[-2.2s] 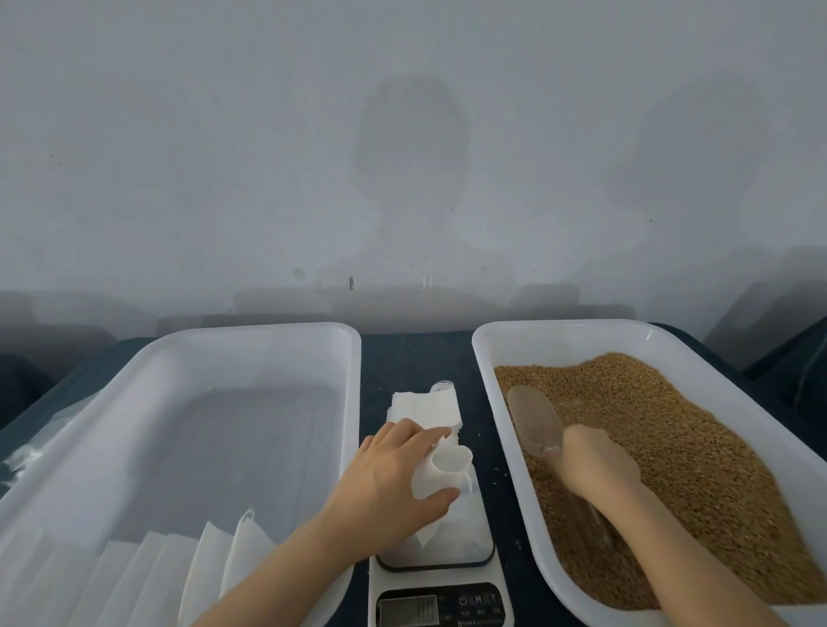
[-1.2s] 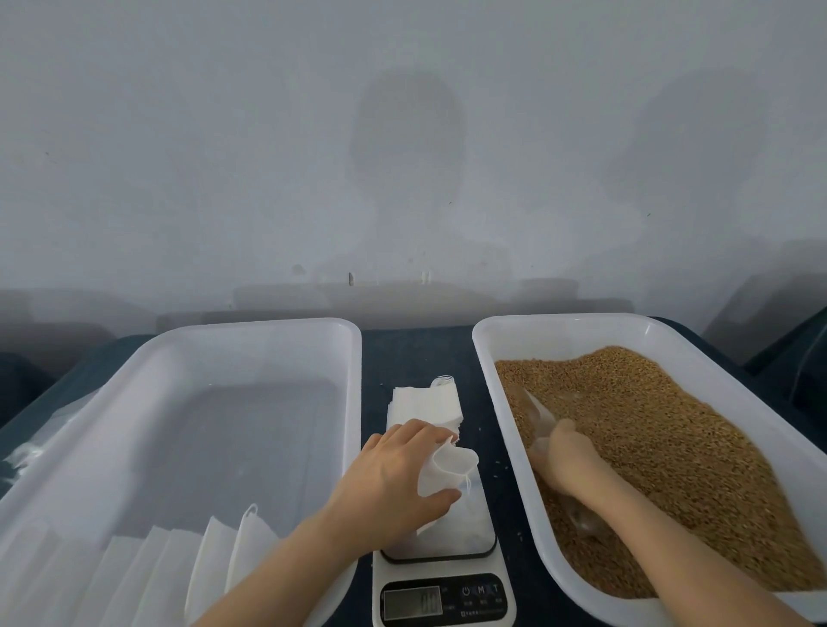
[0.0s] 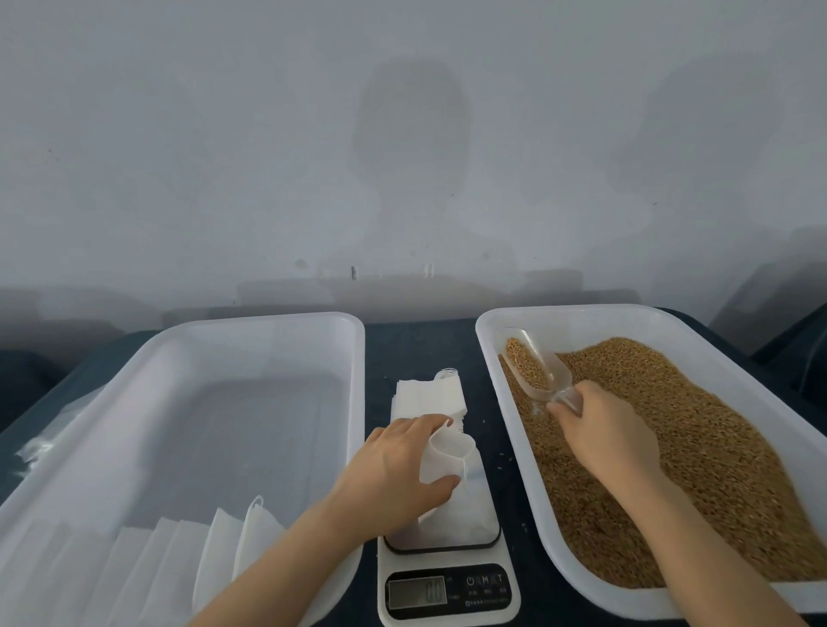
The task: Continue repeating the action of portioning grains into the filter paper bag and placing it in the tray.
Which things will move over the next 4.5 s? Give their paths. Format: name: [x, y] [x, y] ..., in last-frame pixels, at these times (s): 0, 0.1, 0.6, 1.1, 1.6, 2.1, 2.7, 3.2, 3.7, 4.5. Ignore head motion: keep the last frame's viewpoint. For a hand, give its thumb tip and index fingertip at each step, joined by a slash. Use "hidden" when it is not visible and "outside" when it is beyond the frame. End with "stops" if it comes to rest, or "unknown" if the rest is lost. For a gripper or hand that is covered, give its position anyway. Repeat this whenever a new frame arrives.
clear plastic scoop: [544, 374] [541, 373] [511, 375] [525, 409] [515, 414] [518, 417] [513, 414] [513, 408] [510, 406] [506, 406]
white filter paper bag: [445, 465] [445, 466] [444, 463] [437, 462] [436, 493] [433, 497] [437, 464] [442, 492] stops
left hand: [460, 471]/[452, 410] [460, 472]/[451, 411] [460, 472]/[448, 413] [459, 460]/[445, 406] [461, 465]/[448, 414] [467, 465]/[445, 417] [477, 477]/[455, 420] stops
right hand: [547, 400]/[564, 406] [549, 397]/[562, 390] [552, 398]/[546, 362] [578, 427]/[563, 385] [566, 422]/[547, 383] [572, 424]/[548, 385] [561, 413]/[532, 381] [571, 401]/[528, 373] [569, 398]/[528, 372] [567, 392]/[527, 371]

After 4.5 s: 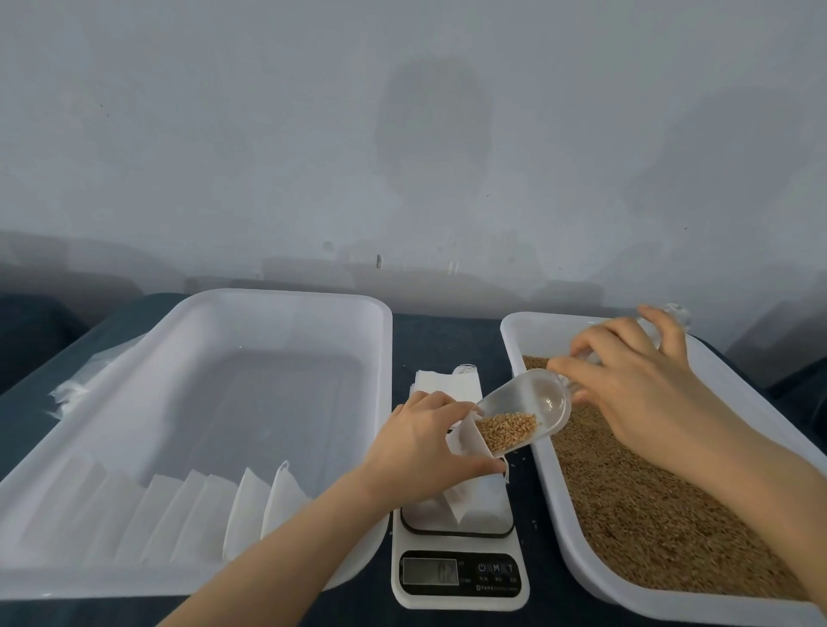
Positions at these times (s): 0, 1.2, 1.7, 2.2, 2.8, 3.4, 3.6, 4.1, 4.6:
clear plastic scoop: [536, 403] [535, 403] [540, 410] [537, 403] [543, 412] [597, 400] [591, 436] [595, 440] [601, 447]
white filter paper bag: [464, 481] [466, 463] [466, 475] [468, 457] [468, 452] [466, 452] stops
left hand: [505, 465]/[484, 407] [505, 461]/[483, 407] [501, 459]/[475, 416] [499, 458]/[472, 414] [497, 455]/[470, 416] [494, 451]/[470, 415] [493, 450]/[469, 415] [493, 451]/[471, 417] [439, 420]/[454, 407]
right hand: [598, 396]/[563, 372] [600, 392]/[561, 370] [592, 403]/[569, 372] [600, 393]/[562, 369] [585, 410]/[564, 379] [614, 422]/[630, 433] [611, 446]/[630, 466] [511, 436]/[501, 416] [485, 427]/[472, 424]

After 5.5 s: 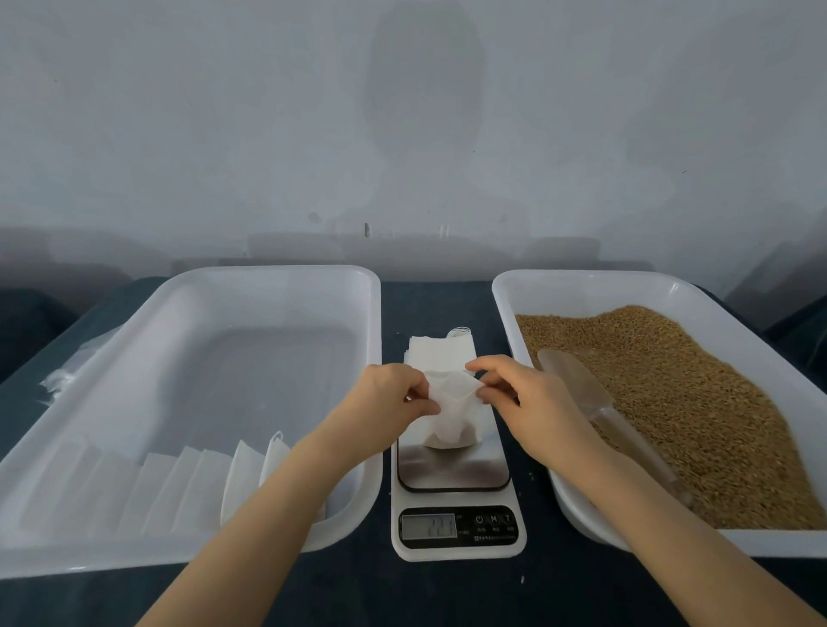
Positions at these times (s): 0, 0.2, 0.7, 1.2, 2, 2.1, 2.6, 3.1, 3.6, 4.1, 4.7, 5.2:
clear plastic scoop: [592, 398] [592, 398] [592, 398] [589, 396] [582, 406] [585, 403] [613, 409] [612, 414] [637, 386] [552, 372] [543, 364] [543, 366]
right hand: [479, 388]/[466, 363] [479, 392]/[465, 364] [479, 390]/[467, 362] [594, 412]/[619, 434] [584, 430]/[609, 414] [585, 423]/[614, 419] [628, 437]/[650, 436] [637, 445]/[660, 449] [686, 413]/[680, 401] [597, 357]/[584, 339] [581, 329]/[567, 314] [583, 339]/[568, 322]

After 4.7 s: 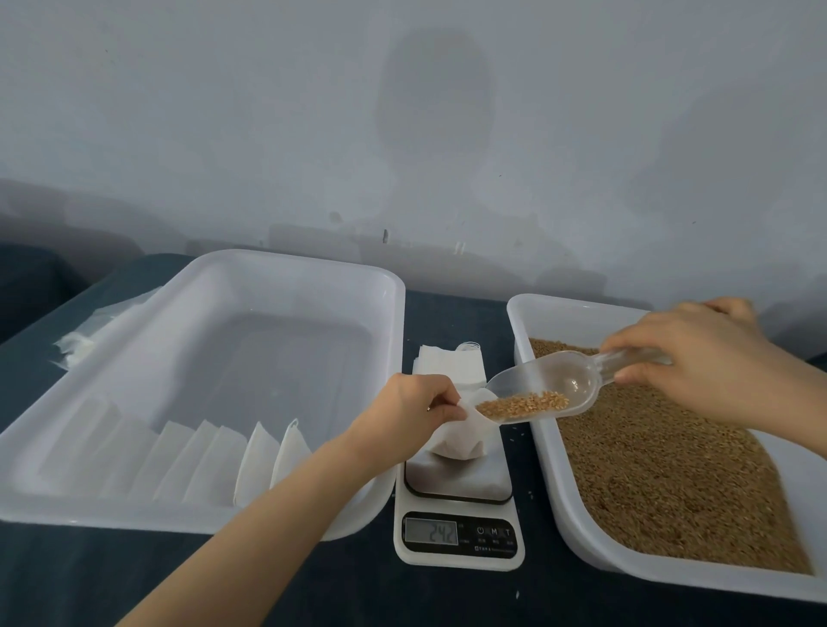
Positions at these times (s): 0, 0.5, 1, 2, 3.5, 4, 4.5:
clear plastic scoop: [565, 384] [564, 386] [599, 397] [603, 418] stops
white filter paper bag: [465, 429] [465, 429] [471, 426] [472, 415] [472, 418] [471, 416] [481, 424]
left hand: [462, 407]/[456, 411] [460, 406]/[453, 410] [460, 405]/[453, 412] [448, 389]/[439, 397] [458, 398]/[449, 385] [460, 410]/[452, 388] [469, 413]/[459, 423]
right hand: [601, 356]/[588, 341] [602, 366]/[588, 348] [631, 422]/[624, 405] [495, 399]/[487, 390] [500, 402]/[493, 380] [481, 415]/[481, 381] [483, 413]/[482, 406]

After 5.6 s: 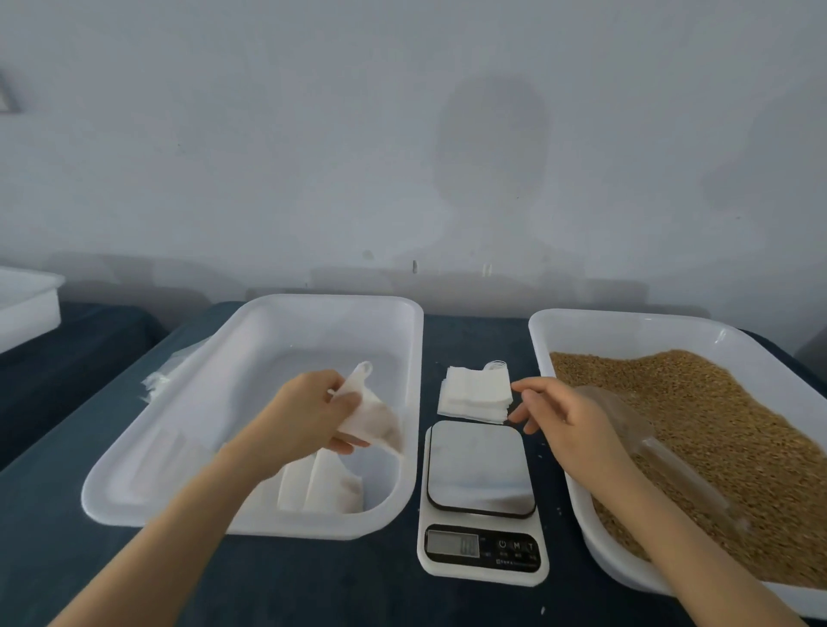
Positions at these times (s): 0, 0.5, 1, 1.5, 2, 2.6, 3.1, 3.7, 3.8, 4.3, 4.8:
white filter paper bag: [368, 414] [359, 476] [350, 444] stops
white filter paper bag: [476, 388] [476, 388] [476, 388] [490, 384] [490, 374] [493, 362] [498, 386] [518, 415] [514, 414] [491, 380] [500, 391]
left hand: [356, 389]/[357, 404] [338, 462]/[341, 469] [472, 372]/[482, 361] [465, 393]/[462, 384] [471, 363]/[471, 365] [483, 365]/[487, 354] [496, 384]/[504, 379] [505, 402]/[511, 412] [505, 404]/[509, 414] [511, 411]/[503, 416] [504, 404]/[494, 412]
right hand: [522, 394]/[509, 388] [526, 396]/[511, 388] [523, 401]/[508, 400] [518, 399]/[503, 401] [519, 400]/[504, 400] [529, 387]/[516, 376] [530, 377]/[524, 361] [526, 386]/[519, 359] [525, 386]/[525, 362] [504, 400]/[492, 404] [513, 406]/[507, 420]

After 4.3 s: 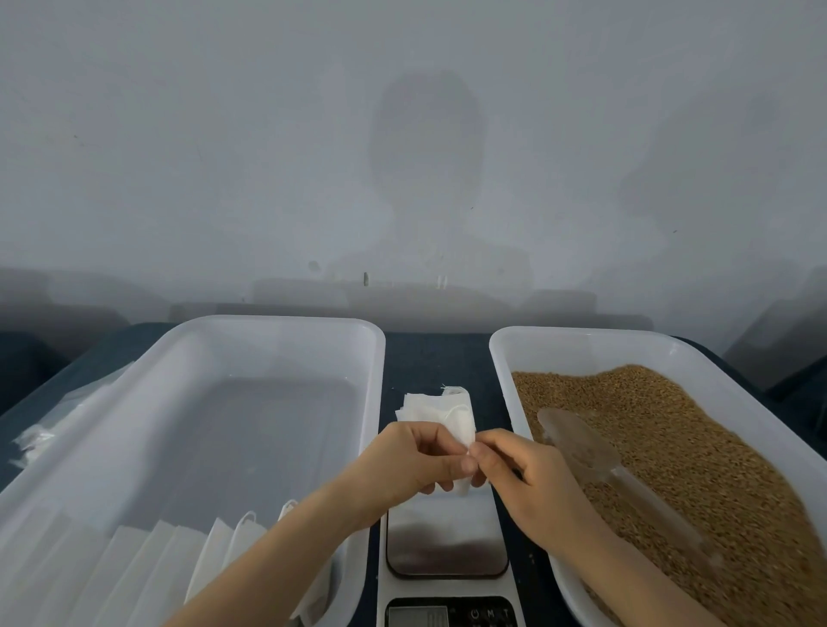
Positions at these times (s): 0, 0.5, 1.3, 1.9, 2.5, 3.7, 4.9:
clear plastic scoop: [596, 460] [596, 460] [596, 460] [596, 460] [596, 460] [596, 460] [662, 443]
white filter paper bag: [460, 440] [470, 446] [466, 441] [474, 424] [474, 432] [471, 467] [471, 481]
left hand: [479, 460]/[472, 469] [471, 449]/[460, 459] [458, 447]/[454, 454] [477, 447]/[479, 452] [433, 410]/[443, 438] [492, 491]/[482, 431] [494, 511]/[483, 442]
right hand: [472, 451]/[458, 453] [481, 449]/[475, 467] [476, 445]/[479, 442] [484, 438]/[482, 458] [490, 431]/[482, 449] [501, 420]/[489, 417] [666, 483]/[690, 456]

